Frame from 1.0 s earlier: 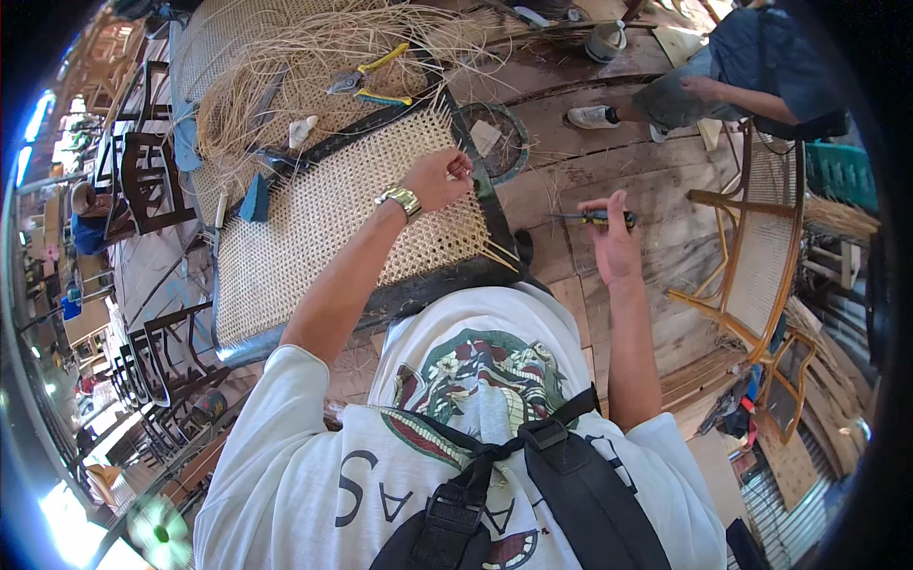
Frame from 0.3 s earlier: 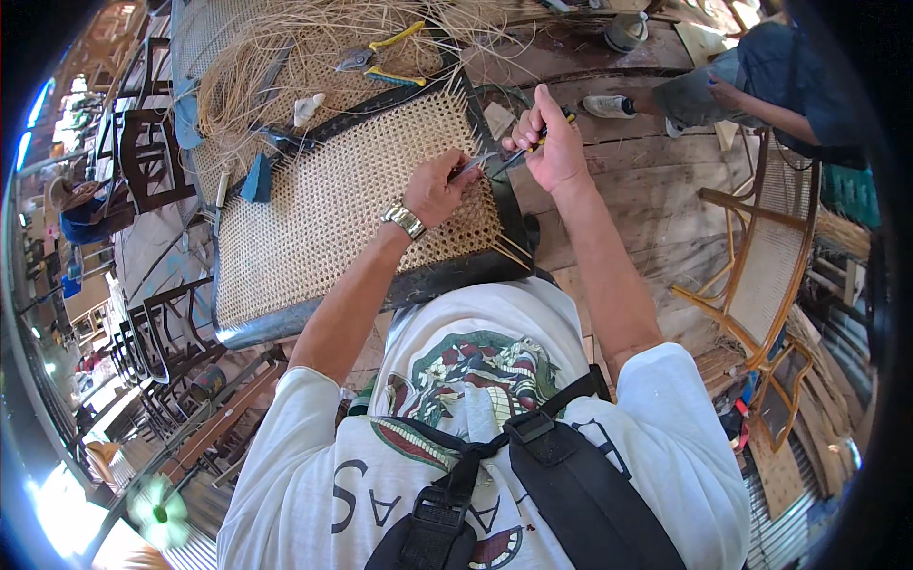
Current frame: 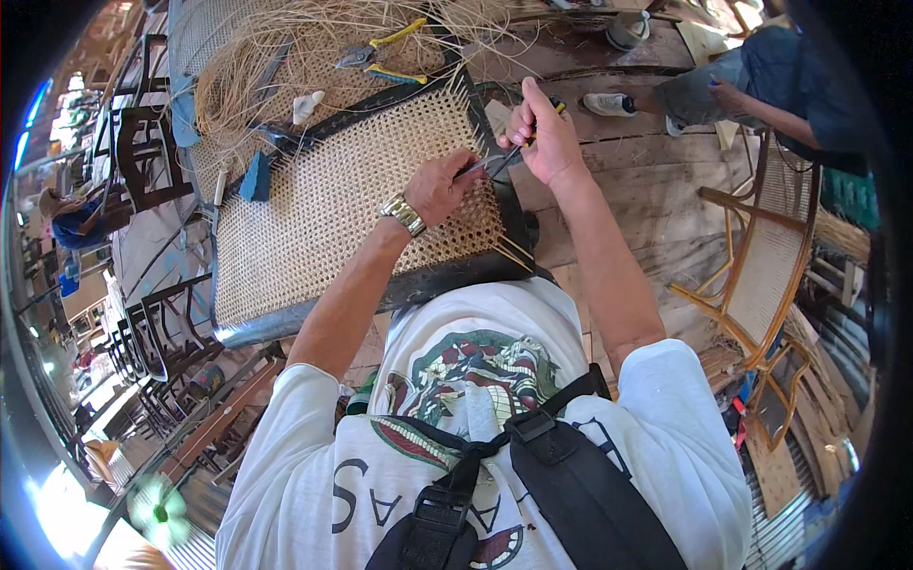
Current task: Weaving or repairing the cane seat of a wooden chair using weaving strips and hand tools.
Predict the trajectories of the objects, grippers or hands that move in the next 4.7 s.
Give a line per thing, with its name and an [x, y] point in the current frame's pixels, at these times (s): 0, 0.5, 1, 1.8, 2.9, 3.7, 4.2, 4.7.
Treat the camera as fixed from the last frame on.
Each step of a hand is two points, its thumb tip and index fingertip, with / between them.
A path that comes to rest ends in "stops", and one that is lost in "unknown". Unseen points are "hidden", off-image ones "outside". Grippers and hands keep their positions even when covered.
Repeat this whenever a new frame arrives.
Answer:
black and yellow screwdriver: [525, 141] [508, 127] [495, 121] [553, 179] [536, 190] [552, 181] [593, 173] [541, 141]
small silver metal tool: [475, 167] [479, 166] [478, 168] [453, 200] [473, 175] [464, 168] [473, 183] [483, 200]
left hand: [476, 172]/[471, 170] [473, 173]/[472, 168] [479, 175]/[474, 167] [458, 194]/[451, 183] [470, 179]/[474, 170] [474, 175]/[472, 170] [468, 171]/[463, 169] [471, 206]/[479, 181]
right hand: [530, 80]/[535, 121] [488, 69]/[506, 107] [468, 88]/[481, 123] [572, 165]/[559, 174] [544, 184]/[538, 186] [562, 175]/[558, 179] [601, 168]/[600, 168] [544, 128]/[540, 133]

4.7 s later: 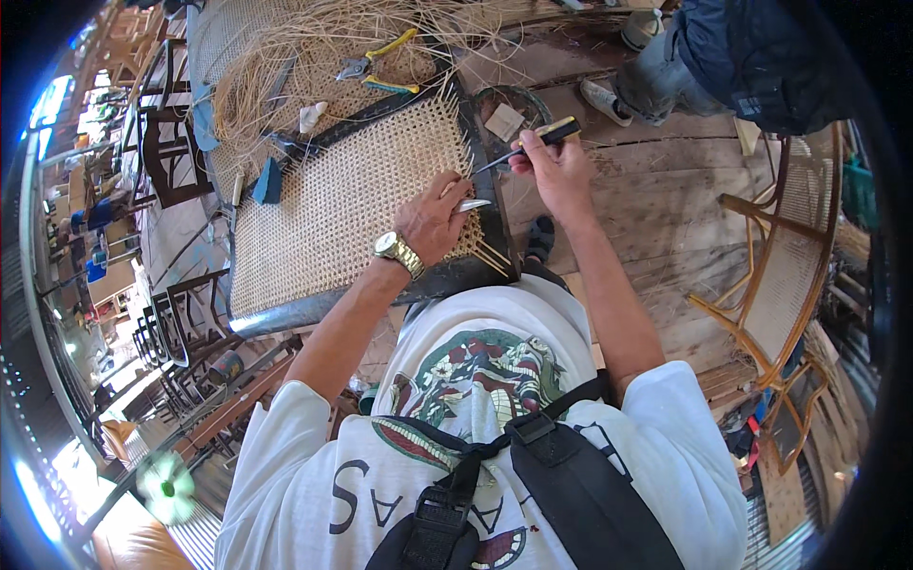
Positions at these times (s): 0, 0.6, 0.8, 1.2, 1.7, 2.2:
black and yellow screwdriver: [526, 145] [481, 140] [471, 143] [555, 115] [410, 72] [372, 55]
small silver metal tool: [472, 205] [475, 205] [475, 204] [420, 210] [332, 253] [293, 274]
left hand: [460, 211]/[468, 187] [464, 215]/[470, 187] [463, 210]/[469, 187] [443, 252]/[469, 213] [331, 501]/[385, 438] [301, 277]/[290, 270]
right hand: [527, 132]/[526, 138] [468, 142]/[489, 133] [458, 152]/[476, 136] [556, 100]/[553, 105] [405, 66]/[412, 67] [364, 58]/[368, 57]

